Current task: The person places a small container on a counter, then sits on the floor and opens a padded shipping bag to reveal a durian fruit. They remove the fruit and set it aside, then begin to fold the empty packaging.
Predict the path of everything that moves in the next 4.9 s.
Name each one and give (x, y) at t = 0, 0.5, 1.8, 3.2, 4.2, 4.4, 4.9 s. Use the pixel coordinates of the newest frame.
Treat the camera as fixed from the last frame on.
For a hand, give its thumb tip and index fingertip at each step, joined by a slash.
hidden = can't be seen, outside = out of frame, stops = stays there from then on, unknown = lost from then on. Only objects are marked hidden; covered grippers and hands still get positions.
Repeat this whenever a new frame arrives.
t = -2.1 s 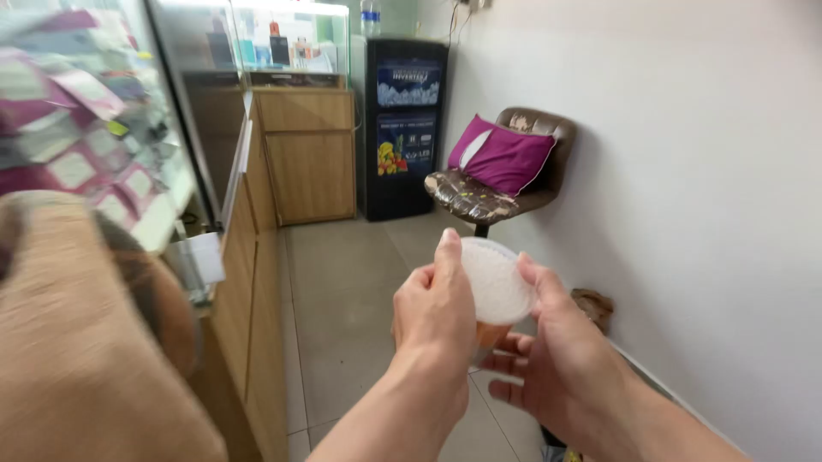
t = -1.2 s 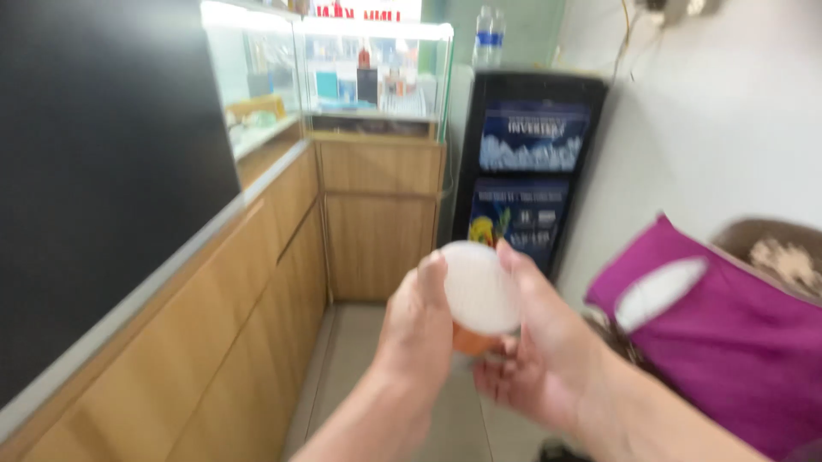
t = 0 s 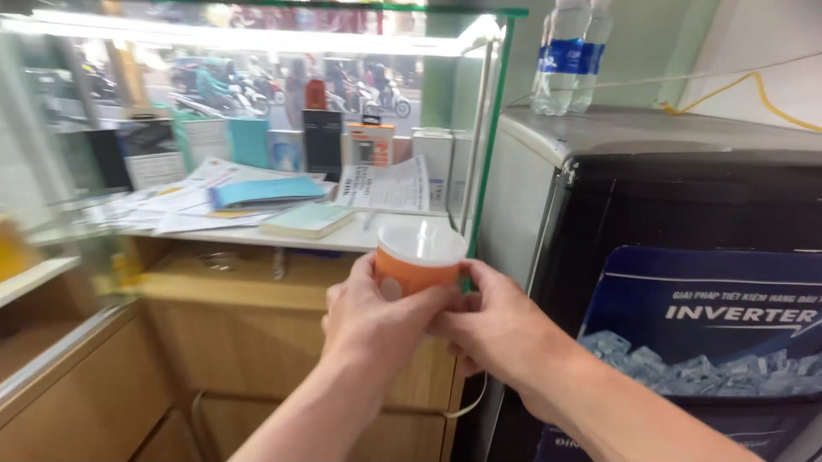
small orange container with white lid: (419, 263) (440, 270) hidden hidden hidden hidden hidden
left hand: (455, 295)/(384, 259) (418, 297)/(395, 261) unknown
right hand: (414, 311)/(432, 275) (412, 292)/(430, 292) unknown

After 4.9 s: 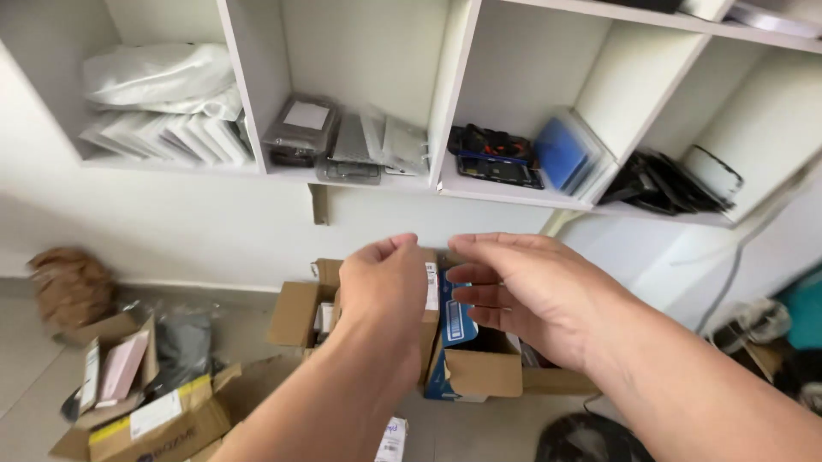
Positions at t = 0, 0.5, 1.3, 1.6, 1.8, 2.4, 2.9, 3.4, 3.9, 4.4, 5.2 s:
black-and-white plastic-wrapped parcel with shipping label: (389, 440) (389, 440) (389, 440) (389, 440) (389, 440) (389, 440) (389, 440) (389, 440) (389, 440) (389, 440) (348, 427)
small thin blade: hidden hidden (344, 269) (206, 251) (175, 245) hidden hidden hidden hidden (401, 410) hidden
left hand: (410, 243)/(413, 249) (398, 243)/(396, 238) (226, 231)/(229, 217) (100, 201)/(112, 191) (74, 189)/(90, 186) (222, 272)/(232, 269) (271, 415)/(272, 410) (264, 435)/(266, 427) outside outside outside
right hand: (461, 240)/(456, 258) (435, 239)/(434, 264) (300, 233)/(304, 258) (166, 208)/(184, 227) (139, 204)/(162, 223) (318, 268)/(326, 275) (347, 388)/(351, 394) (328, 436)/(329, 441) (355, 436)/(361, 444) (402, 417)/(406, 415) (380, 415)/(378, 418)

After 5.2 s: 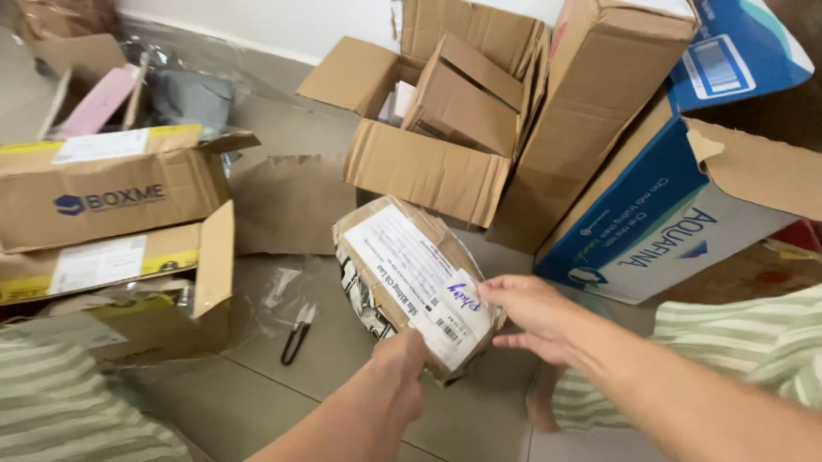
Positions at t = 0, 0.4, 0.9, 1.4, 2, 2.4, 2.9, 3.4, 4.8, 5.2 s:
black-and-white plastic-wrapped parcel with shipping label: (411, 285) (399, 349) (400, 383) (409, 370) (417, 370) (418, 354) (410, 369) (385, 422) (388, 413) (383, 406)
left hand: (408, 392)/(407, 401) (371, 390)/(371, 389) (358, 453)/(371, 446) (397, 449)/(413, 435) (383, 420)/(393, 434) (393, 368)/(392, 381) (385, 393)/(361, 402) outside outside/(400, 438) (391, 450)/(399, 443)
right hand: (482, 288)/(473, 296) (449, 398)/(443, 402) (466, 398)/(462, 389) (483, 371)/(475, 375) (479, 387)/(472, 398) (478, 382)/(468, 384) (475, 397)/(465, 399) (478, 325)/(473, 326) (459, 406)/(456, 416) (444, 396)/(448, 397)

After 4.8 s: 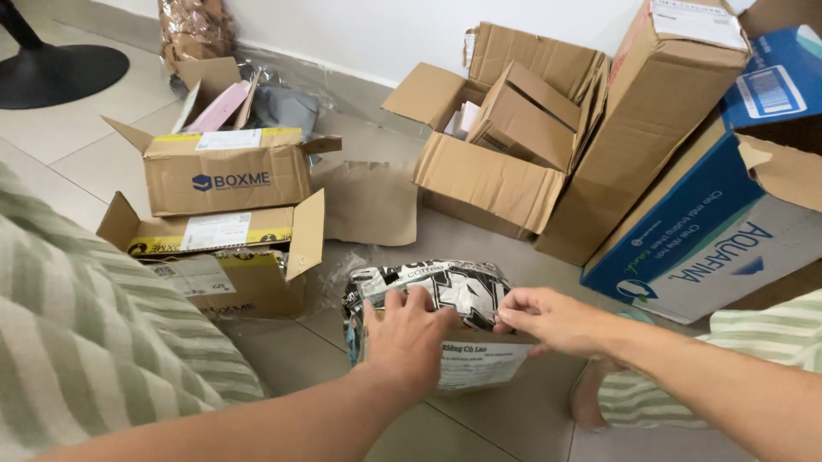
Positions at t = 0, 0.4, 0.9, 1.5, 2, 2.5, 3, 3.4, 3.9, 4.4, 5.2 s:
black-and-white plastic-wrapped parcel with shipping label: (437, 326) (431, 323) (434, 322) (429, 320) (430, 322) (430, 322) (444, 328) (451, 340) (450, 328) (464, 339) (435, 311)
small thin blade: hidden hidden hidden hidden hidden hidden (508, 270) (525, 284) (536, 265) (565, 330) (521, 230)
left hand: (426, 353)/(454, 324) (442, 340)/(448, 338) (431, 331)/(425, 323) (430, 329)/(434, 329) (425, 329)/(416, 325) (408, 333)/(401, 329) (443, 355)/(439, 341) (482, 300)/(483, 278) (441, 326)/(420, 323) (414, 294)/(370, 315) (428, 266)/(421, 245)
right hand: (501, 312)/(497, 324) (489, 304)/(492, 308) (479, 332)/(472, 322) (461, 333)/(454, 325) (476, 354)/(470, 349) (551, 360)/(554, 362) (518, 280)/(516, 287) (525, 296)/(532, 308) (537, 276)/(541, 280) (556, 309)/(547, 315) (528, 243)/(526, 246)

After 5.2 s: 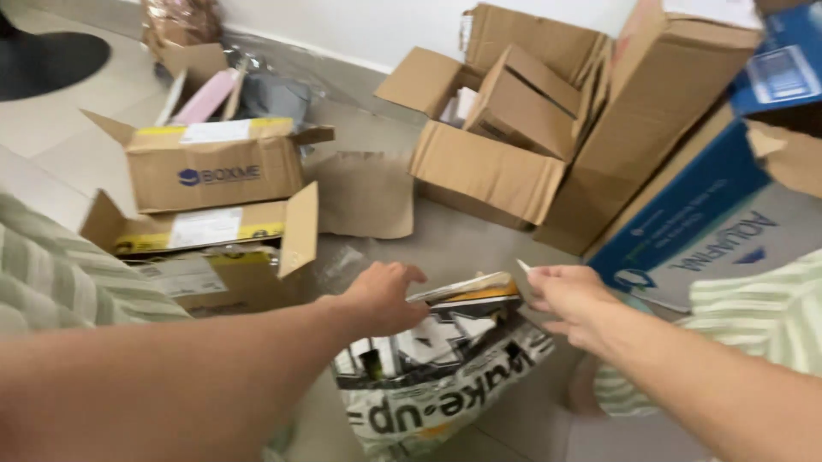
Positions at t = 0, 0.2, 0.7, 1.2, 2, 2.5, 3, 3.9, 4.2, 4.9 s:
black-and-white plastic-wrapped parcel with shipping label: (434, 363) (457, 393) (447, 418) (432, 427) (446, 415) (442, 420) (444, 413) (455, 397) (439, 400) (406, 420)
small thin blade: (524, 266) (536, 308) (494, 359) (459, 356) hidden hidden hidden hidden hidden (472, 289)
left hand: (425, 313)/(418, 288) (454, 352)/(434, 345) (436, 369)/(437, 367) (434, 373)/(429, 369) (444, 382)/(436, 376) (449, 381)/(435, 371) (449, 372)/(446, 368) (445, 353)/(445, 351) (433, 357)/(422, 356) (403, 362)/(401, 365)
right hand: (533, 280)/(530, 283) (543, 311)/(543, 315) (512, 356)/(506, 357) (477, 349)/(474, 352) (474, 352)/(476, 356) (471, 361)/(478, 368) (479, 340)/(483, 345) (506, 312)/(505, 310) (535, 275)/(536, 287) (477, 297)/(472, 308)

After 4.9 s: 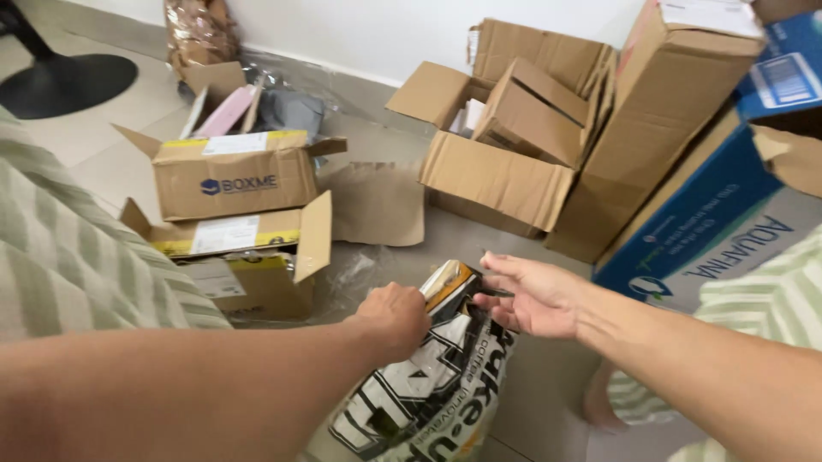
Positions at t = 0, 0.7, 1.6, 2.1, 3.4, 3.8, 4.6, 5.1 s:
black-and-white plastic-wrapped parcel with shipping label: (421, 372) (426, 313) (429, 316) (430, 323) (438, 330) (422, 365) (450, 363) (481, 364)
small thin blade: (484, 254) hidden hidden hidden hidden (489, 283) (475, 296) hidden
left hand: (418, 320)/(416, 324) (404, 235)/(399, 236) (415, 249)/(411, 233) (405, 261)/(380, 224) (390, 253)/(418, 311) (403, 322)/(394, 361) (412, 321)/(395, 373) (425, 383)/(416, 351)
right hand: (489, 261)/(484, 272) (455, 230)/(447, 240) (483, 245)/(487, 245) (489, 254)/(498, 256) (530, 273)/(520, 289) (500, 292)/(503, 301) (487, 296)/(483, 305) (454, 284)/(454, 291)

